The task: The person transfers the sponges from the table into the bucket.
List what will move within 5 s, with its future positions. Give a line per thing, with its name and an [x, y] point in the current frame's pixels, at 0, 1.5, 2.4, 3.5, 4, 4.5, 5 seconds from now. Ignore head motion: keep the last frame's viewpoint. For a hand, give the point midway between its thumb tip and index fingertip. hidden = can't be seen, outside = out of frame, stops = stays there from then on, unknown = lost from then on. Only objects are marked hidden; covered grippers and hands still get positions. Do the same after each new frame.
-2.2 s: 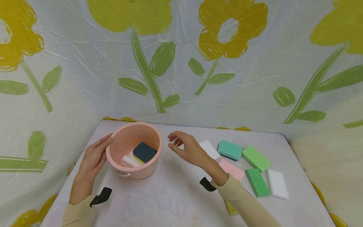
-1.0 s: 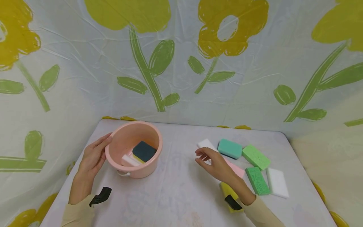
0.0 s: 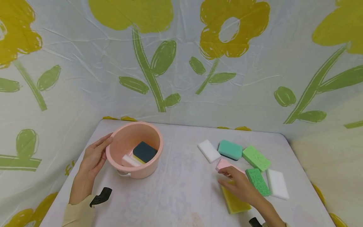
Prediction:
yellow sponge: [235, 199] [234, 196] [227, 176] [203, 147] [188, 135] [173, 127] [154, 127]
right hand: [225, 177] [242, 190] [237, 169] [216, 143] [201, 130] [186, 122] [166, 122]

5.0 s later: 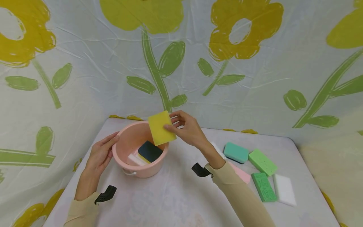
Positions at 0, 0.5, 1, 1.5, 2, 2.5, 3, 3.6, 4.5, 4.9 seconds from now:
yellow sponge: [162, 128] [146, 136] [141, 147] [139, 151] stops
right hand: [173, 123] [156, 130] [146, 141] [146, 146] [150, 138] [161, 134] [175, 135] [193, 139] [213, 148] [217, 150]

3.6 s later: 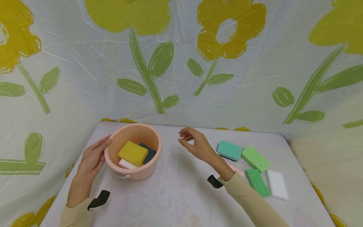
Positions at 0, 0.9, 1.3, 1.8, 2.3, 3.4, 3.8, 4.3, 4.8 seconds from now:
white sponge: [205, 150] [205, 150] [205, 150] [205, 150] [203, 150] [201, 148] [195, 142] [185, 137] [171, 129]
right hand: [185, 139] [206, 147] [210, 149] [211, 150] [213, 149] [209, 142] [203, 138] [193, 132] [180, 127]

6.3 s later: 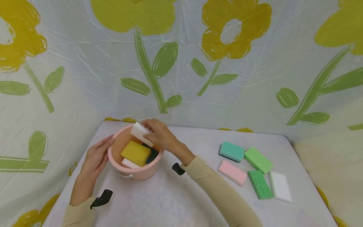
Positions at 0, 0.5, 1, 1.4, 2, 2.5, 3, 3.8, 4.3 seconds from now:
white sponge: [142, 134] [141, 137] [141, 139] [143, 140] [146, 143] stops
right hand: [148, 130] [145, 135] [146, 139] [149, 138] [159, 137] [170, 138] [183, 141] [200, 150] [210, 155]

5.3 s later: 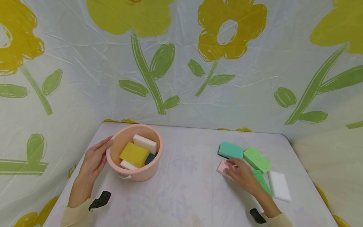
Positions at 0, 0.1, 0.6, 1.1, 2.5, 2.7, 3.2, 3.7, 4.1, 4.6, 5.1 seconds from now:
pink sponge: [226, 169] [226, 169] [228, 171] [229, 174] [208, 150] [204, 146] [190, 137] [169, 131] [152, 132] [139, 146] [137, 158]
right hand: [232, 166] [234, 167] [235, 169] [235, 168] [217, 148] [214, 143] [200, 135] [179, 128] [162, 130] [147, 144] [144, 155]

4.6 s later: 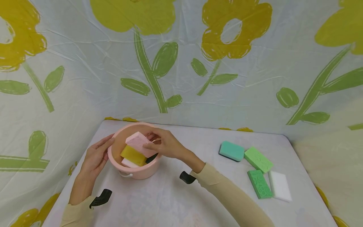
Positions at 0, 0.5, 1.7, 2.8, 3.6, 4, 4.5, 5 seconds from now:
pink sponge: [141, 144] [138, 157] [143, 156] stops
right hand: [149, 143] [146, 154] [161, 147] [192, 144] [212, 144] [221, 145] [230, 146] [234, 145]

